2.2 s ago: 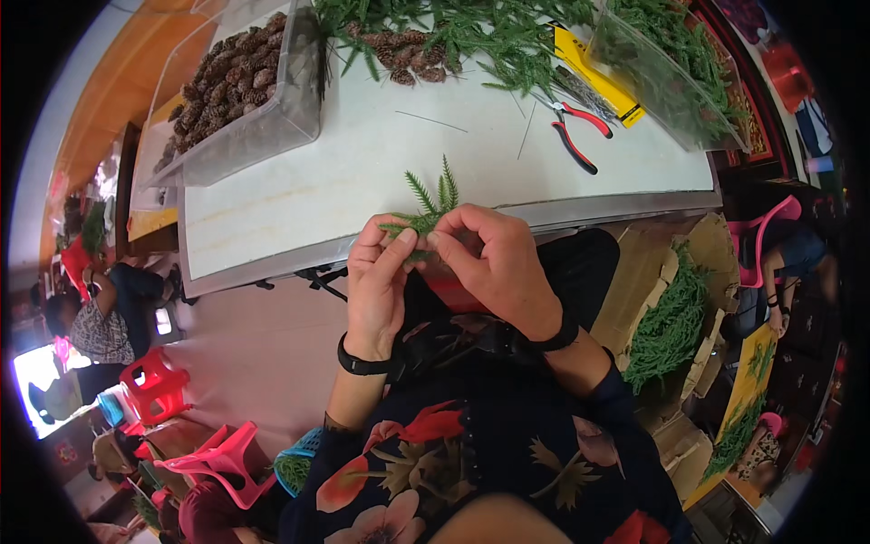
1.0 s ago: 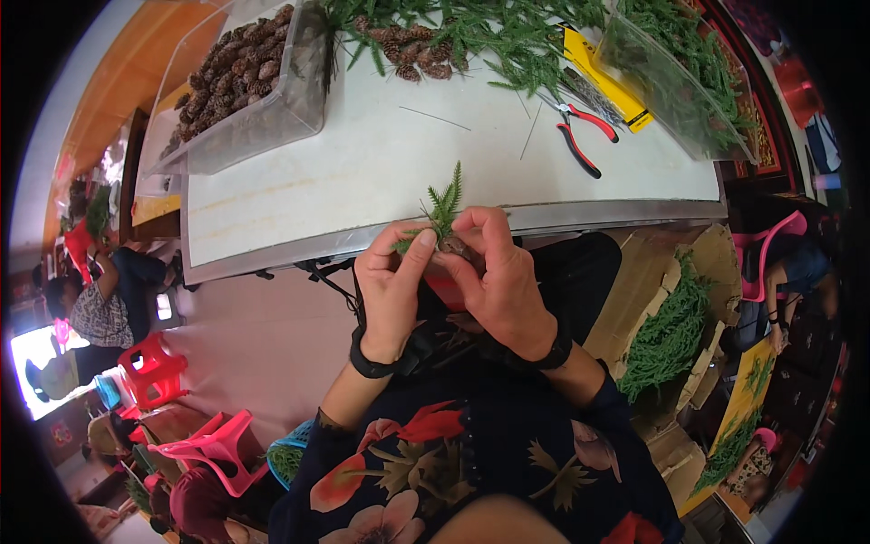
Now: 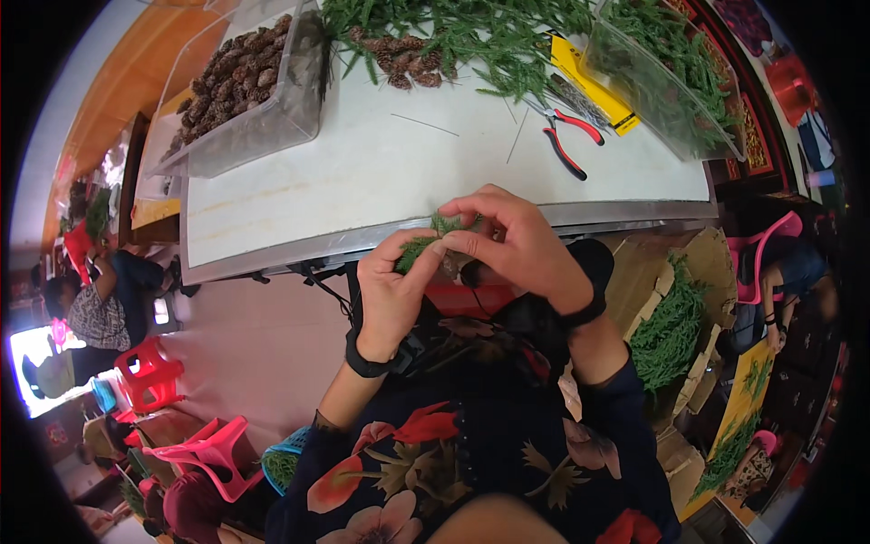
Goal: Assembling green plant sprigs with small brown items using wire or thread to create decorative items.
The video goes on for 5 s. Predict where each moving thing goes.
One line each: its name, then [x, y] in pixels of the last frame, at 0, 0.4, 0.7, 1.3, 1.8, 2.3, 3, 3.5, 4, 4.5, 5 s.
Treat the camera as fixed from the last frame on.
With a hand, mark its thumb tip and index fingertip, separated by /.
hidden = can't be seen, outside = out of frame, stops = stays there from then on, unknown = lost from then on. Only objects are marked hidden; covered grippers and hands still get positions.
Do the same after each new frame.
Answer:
green sprig bundle with pine cone: [434, 243] [446, 249] [447, 245] [451, 255] [449, 255] [448, 255] [457, 261] stops
left hand: [438, 246]/[437, 238] [461, 258]/[460, 240] [455, 252]/[454, 234] [451, 253]/[455, 245] [443, 250]/[448, 243] [445, 246]/[447, 244] [452, 249]/[453, 248] [455, 252]/[455, 252] [451, 253]/[449, 251] [449, 251]/[454, 248] [449, 250]/[455, 245]
right hand: [454, 236]/[458, 222] [454, 232]/[457, 228] [465, 225]/[468, 225] [470, 238]/[466, 235] [467, 243]/[465, 238] [471, 244]/[468, 232] [482, 240]/[483, 234] [479, 243]/[471, 238] [485, 243]/[478, 227] [494, 241]/[473, 220] [481, 253]/[482, 246]

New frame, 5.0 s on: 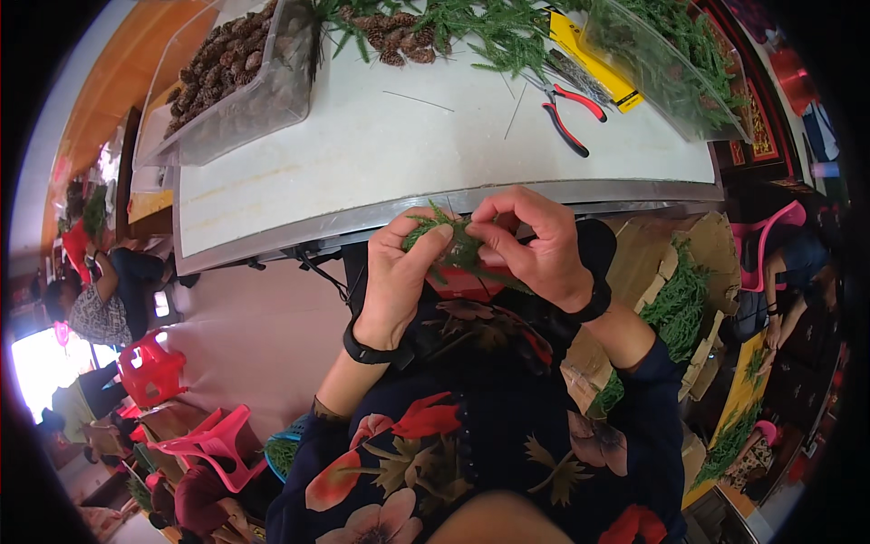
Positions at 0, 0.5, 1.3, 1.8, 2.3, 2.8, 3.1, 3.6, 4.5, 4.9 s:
green sprig bundle with pine cone: [454, 246] [459, 253] [459, 247] [447, 274] [452, 250] [447, 271] [451, 245] [454, 241] [448, 252] [442, 272]
left hand: [444, 229]/[451, 224] [446, 236]/[454, 236] [453, 233]/[458, 229] [438, 244]/[451, 242] [441, 235]/[447, 233] [443, 248]/[453, 246] [441, 238]/[447, 236] [448, 232]/[452, 220] [446, 241]/[456, 228] [439, 248]/[453, 245]
right hand: [478, 232]/[479, 225] [479, 232]/[468, 219] [484, 228]/[486, 216] [484, 240]/[468, 232] [472, 229]/[464, 210] [484, 237]/[468, 232] [475, 229]/[473, 210] [467, 229]/[468, 239] [463, 232]/[467, 221] [481, 245]/[468, 232]

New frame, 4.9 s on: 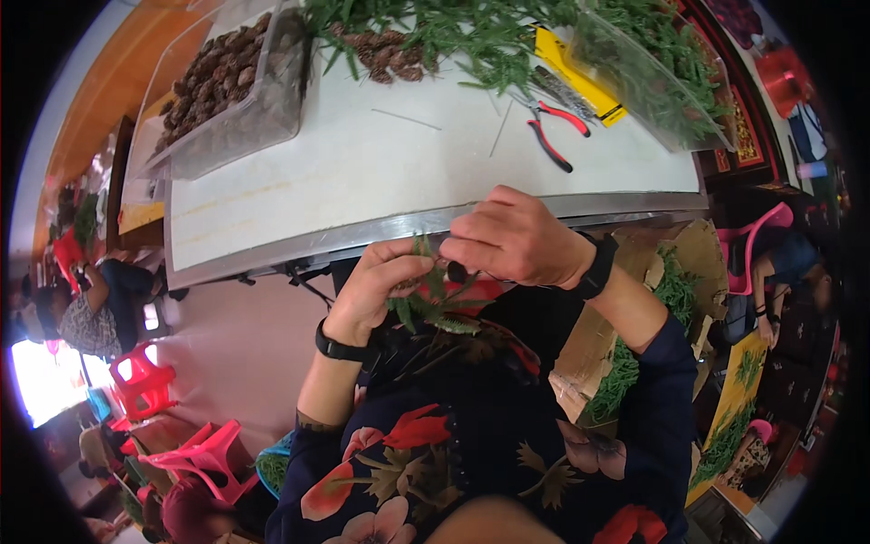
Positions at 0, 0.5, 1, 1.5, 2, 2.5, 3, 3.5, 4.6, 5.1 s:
green sprig bundle with pine cone: [430, 288] [416, 271] [387, 273] [386, 284] [379, 290] [382, 289] [362, 247] [379, 283] [387, 279] [385, 276]
red and black pliers: [546, 124] [544, 118] [555, 136] [480, 207] [436, 228] [436, 240] [429, 239] [437, 229] [452, 231] [450, 234]
left hand: [427, 265]/[440, 262] [405, 245]/[417, 246] [363, 239]/[383, 242] [370, 241]/[392, 251] [358, 246]/[383, 257] [357, 242]/[383, 252] [362, 238]/[369, 237] [359, 250]/[376, 248] [370, 242]/[387, 245] [372, 244]/[386, 246]
right hand: [467, 262]/[454, 249] [539, 150]/[553, 108] [562, 157]/[554, 118] [502, 207]/[481, 181] [461, 238]/[428, 211] [458, 264]/[433, 230] [448, 265]/[439, 232] [453, 240]/[434, 209] [455, 258]/[453, 223] [455, 262]/[451, 228]

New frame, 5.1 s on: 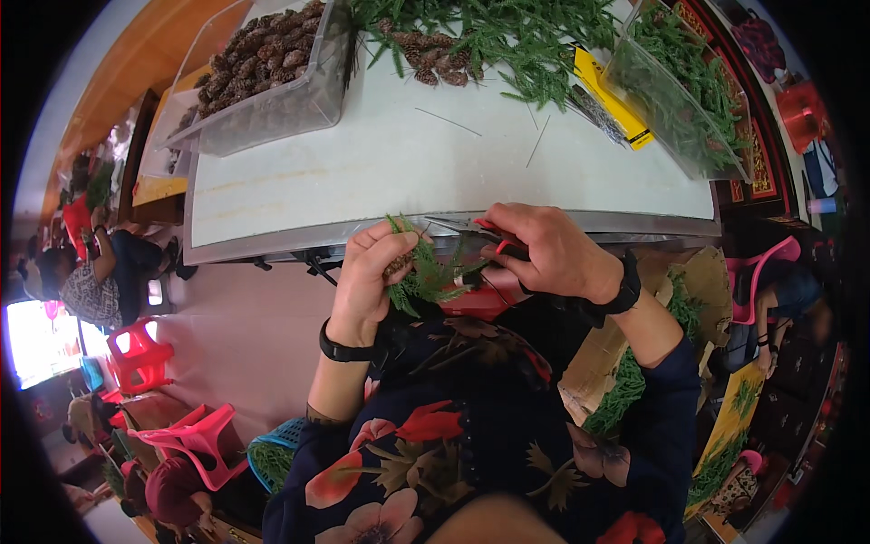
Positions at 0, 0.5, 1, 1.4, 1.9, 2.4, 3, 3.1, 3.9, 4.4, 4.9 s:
green sprig bundle with pine cone: [419, 271] [417, 253] [419, 255] [421, 255] [427, 253] [430, 253] [430, 256] [428, 255] [428, 270] [440, 288] [433, 250]
red and black pliers: [491, 235] [482, 242] [477, 243] [479, 241] [473, 221] [490, 246] [478, 257] [476, 257] [488, 256] [489, 263] [495, 243]
left hand: [410, 238]/[424, 241] [403, 224]/[418, 216] [403, 229]/[418, 218] [404, 228]/[419, 219] [415, 229]/[432, 220] [416, 231]/[429, 223] [412, 232]/[424, 227] [410, 232]/[421, 227] [413, 237]/[438, 238] [421, 249]/[447, 241] [422, 231]/[431, 226]
right hand: [488, 264]/[488, 230] [481, 266]/[487, 237] [476, 270]/[481, 241] [474, 270]/[484, 241] [518, 219]/[502, 185] [493, 279]/[478, 241] [479, 289]/[471, 248] [477, 289]/[471, 245] [486, 286]/[479, 253] [490, 295]/[480, 262] [494, 270]/[485, 233]

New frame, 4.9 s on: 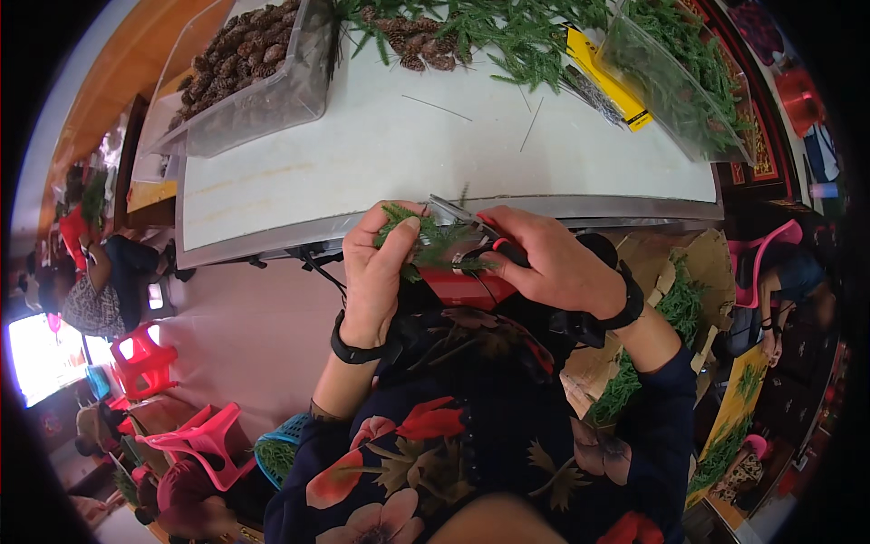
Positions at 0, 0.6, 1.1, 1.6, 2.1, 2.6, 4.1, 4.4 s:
green sprig bundle with pine cone: [426, 242] [421, 237] [425, 243] [427, 243] [423, 242] [425, 272] hidden hidden
red and black pliers: [489, 233] [471, 242] [476, 248] [476, 247] [479, 253] [481, 261] [681, 137] [585, 134]
left hand: [413, 223]/[422, 217] [413, 227]/[417, 219] [415, 231]/[423, 223] [419, 229]/[427, 223] [418, 227]/[425, 225] [409, 235]/[416, 236] [407, 204]/[405, 194] [414, 205]/[411, 193]
right hand: [489, 261]/[479, 222] [463, 273]/[454, 245] [468, 276]/[456, 250] [472, 273]/[465, 241] [473, 281]/[470, 249] [474, 287]/[469, 260] [669, 113]/[645, 112] [566, 157]/[587, 136]

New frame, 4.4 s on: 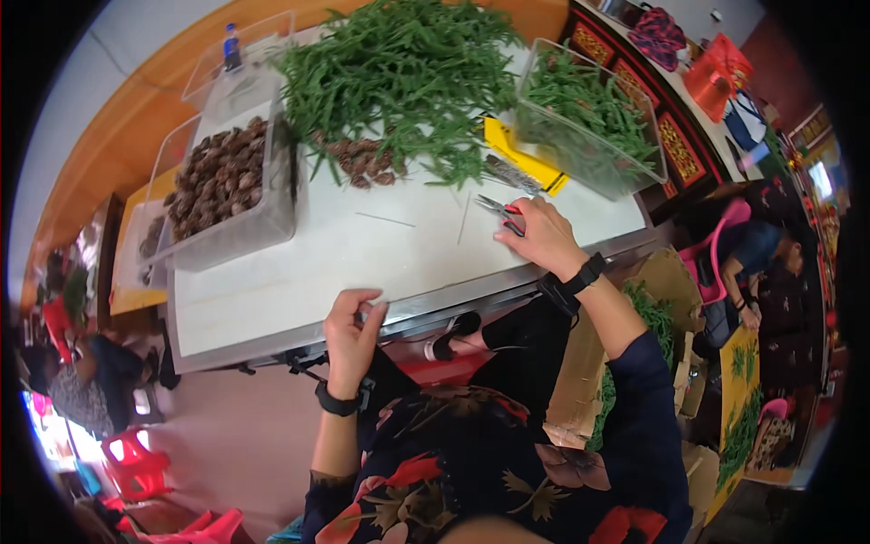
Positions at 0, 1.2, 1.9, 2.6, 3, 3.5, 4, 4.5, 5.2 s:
small pine cone on wire: hidden [379, 174] [389, 314] [406, 331] [440, 323] [497, 294] [515, 285] [412, 159] [402, 191]
branched green sprig: hidden hidden hidden hidden hidden hidden [434, 148] [368, 169] [374, 178]
left hand: [378, 308]/[374, 297] [387, 311]/[381, 299] [383, 304]/[396, 293] [402, 304]/[409, 299] [431, 292]/[438, 292] [466, 229]/[458, 228] [415, 154]/[415, 139] [315, 153]/[327, 145] [323, 165]/[338, 162]
right hand: [499, 238]/[514, 214] [386, 162]/[383, 157] [398, 268]/[401, 270] [410, 292]/[411, 289] [444, 289]/[450, 290] [506, 275]/[505, 277] [524, 251]/[516, 260] [417, 131]/[403, 141] [397, 164]/[389, 172]

